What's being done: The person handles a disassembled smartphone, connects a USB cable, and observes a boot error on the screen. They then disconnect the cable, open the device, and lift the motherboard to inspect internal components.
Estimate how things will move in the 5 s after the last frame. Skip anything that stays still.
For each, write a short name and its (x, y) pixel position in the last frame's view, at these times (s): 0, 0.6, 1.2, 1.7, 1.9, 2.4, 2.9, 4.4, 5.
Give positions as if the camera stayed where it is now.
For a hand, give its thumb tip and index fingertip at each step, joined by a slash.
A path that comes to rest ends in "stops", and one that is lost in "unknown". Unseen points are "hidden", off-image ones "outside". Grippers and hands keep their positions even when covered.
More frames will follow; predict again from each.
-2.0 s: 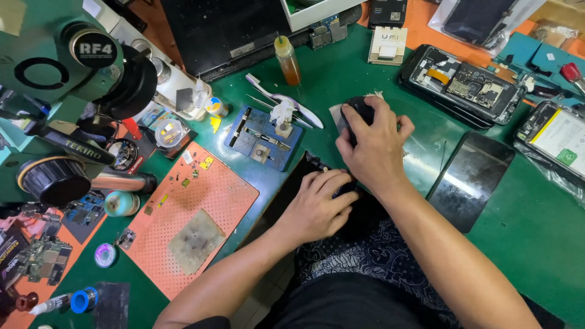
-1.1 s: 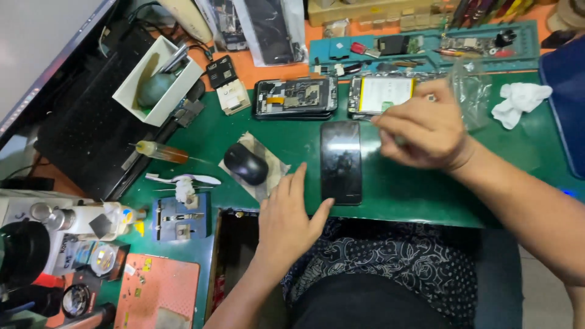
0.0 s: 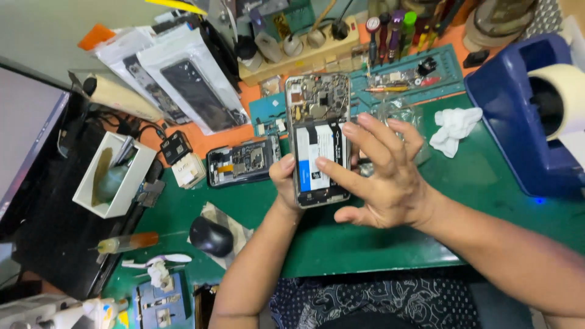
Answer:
black smartphone with open back and blue-and-white battery label: (319, 140) (354, 168) (353, 160) (356, 164) (356, 164) (359, 166) (341, 162) (352, 174) (352, 177)
left hand: (294, 160)/(342, 138) (331, 155)/(342, 153) (320, 149)/(321, 146) (329, 158)/(326, 152) (329, 162)/(326, 153) (333, 166)/(329, 161) (306, 143)/(304, 145) (312, 178)/(309, 171) (312, 176)/(308, 172)
right hand: (341, 224)/(320, 161) (357, 150)/(358, 148) (350, 153)/(350, 149) (347, 162)/(352, 159) (347, 161)/(349, 158) (349, 163)/(351, 162) (339, 178)/(355, 113) (344, 182)/(329, 194) (340, 178)/(330, 200)

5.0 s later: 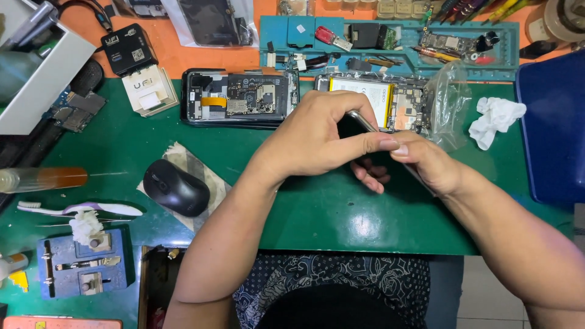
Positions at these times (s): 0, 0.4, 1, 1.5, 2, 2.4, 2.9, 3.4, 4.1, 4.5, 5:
black smartphone with open back and blue-and-white battery label: (386, 151) (386, 152) (387, 153) (386, 153) (387, 154) (391, 150) (411, 123) (368, 123) (427, 151) (374, 131) (365, 113)
left hand: (390, 144)/(376, 137) (392, 141)/(373, 138) (392, 142)/(374, 140) (392, 144)/(374, 140) (391, 145)/(373, 140) (384, 115)/(368, 119) (355, 71)/(360, 41) (337, 86)/(371, 44) (419, 138)/(423, 97) (358, 108)/(361, 40) (336, 79)/(345, 75)
right hand: (393, 152)/(359, 174) (390, 156)/(363, 176) (390, 155)/(363, 177) (390, 156)/(362, 176) (390, 157)/(364, 179) (436, 123)/(354, 152) (489, 99)/(395, 107) (396, 216)/(398, 155) (442, 219)/(423, 174) (517, 234)/(506, 223) outside

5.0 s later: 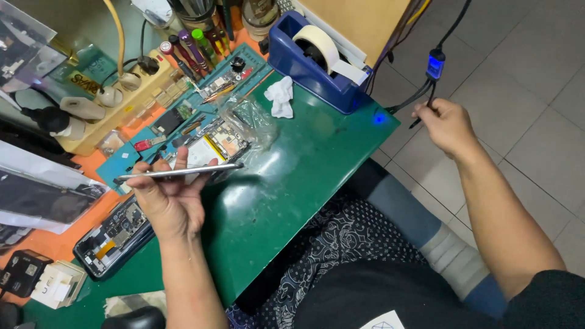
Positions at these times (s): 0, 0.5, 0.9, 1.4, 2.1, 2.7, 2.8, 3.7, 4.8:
black smartphone with open back and blue-and-white battery label: (180, 172) (174, 155) (161, 164) (161, 162) (166, 153) (165, 156) (165, 154) (191, 164) (183, 143)
black braided USB cable with blue-lit inline meter: (435, 68) (438, 69) (359, 95) (264, 63) (221, 114) (261, 110) (267, 98) (261, 98) (271, 70)
left hand: (131, 177)/(147, 165) (139, 161)/(145, 155) (120, 169)/(134, 163) (121, 176)/(131, 168) (125, 175)/(125, 171) (129, 175)/(120, 171) (127, 175)/(108, 167) (144, 207)/(153, 190) (156, 161)/(157, 163)
right hand: (416, 107)/(416, 113) (430, 129)/(417, 138) (285, 151)/(291, 138) (208, 133)/(210, 122) (220, 117)/(229, 108) (217, 126)/(225, 116) (213, 138)/(213, 105) (237, 149)/(226, 137) (207, 125)/(208, 120)

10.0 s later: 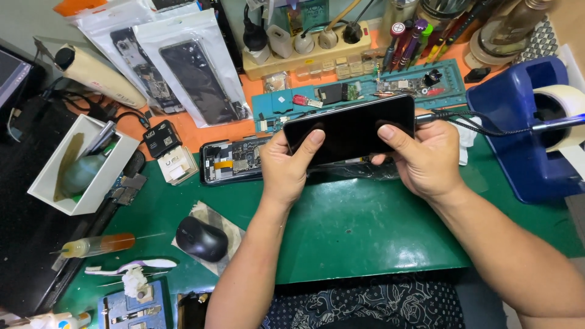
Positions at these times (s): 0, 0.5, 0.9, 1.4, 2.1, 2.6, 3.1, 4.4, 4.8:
black smartphone with open back and blue-and-white battery label: (349, 130) (347, 145) (336, 153) (295, 145) (298, 157) (298, 153) (334, 172) (338, 170) (327, 160)
black braided USB cable with blue-lit inline meter: (534, 128) (538, 206) (527, 177) (494, 170) (502, 181) (499, 171) (509, 173) (525, 175) (528, 184)
left hand: (316, 133)/(312, 128) (312, 142)/(304, 102) (300, 171)/(282, 92) (272, 182)/(239, 94) (270, 190)/(255, 105) (277, 192)/(254, 97) (318, 212)/(316, 122) (324, 217)/(322, 123) (307, 203)/(289, 109)
right hand: (382, 129)/(385, 126) (374, 166)/(388, 153) (376, 168)/(381, 150) (338, 203)/(341, 196) (372, 173)/(374, 161) (369, 170)/(372, 164) (338, 214)/(345, 158) (344, 197)/(346, 153) (354, 181)/(359, 152)

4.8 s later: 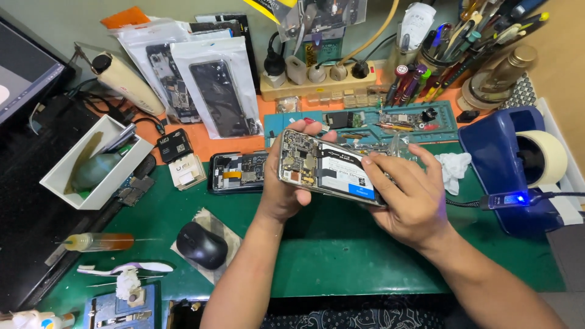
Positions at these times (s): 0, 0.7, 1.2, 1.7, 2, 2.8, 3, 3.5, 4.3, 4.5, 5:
black smartphone with open back and blue-and-white battery label: (333, 169) (316, 141) (296, 142) (314, 179) (334, 189) (326, 188) (328, 188) (335, 188) (307, 222) (269, 273) outside
black braided USB cable with blue-lit inline meter: (505, 199) (482, 191) (507, 202) stops
left hand: (313, 206)/(302, 123) (288, 138)/(281, 131) (269, 133)/(267, 114) (269, 145)/(331, 126) (319, 168)/(359, 142) (295, 155)/(344, 132) (300, 161)/(342, 132) (327, 174)/(346, 135) (273, 207)/(273, 153) (218, 287)/(216, 209) outside
right hand: (356, 190)/(362, 164) (363, 181)/(367, 173) (343, 219)/(341, 207) (332, 249)/(352, 233) (334, 251)/(363, 234) (348, 205)/(351, 175) (340, 204)/(349, 171) (335, 206)/(350, 173) (339, 289)/(328, 223) (320, 295)/(303, 273) outside

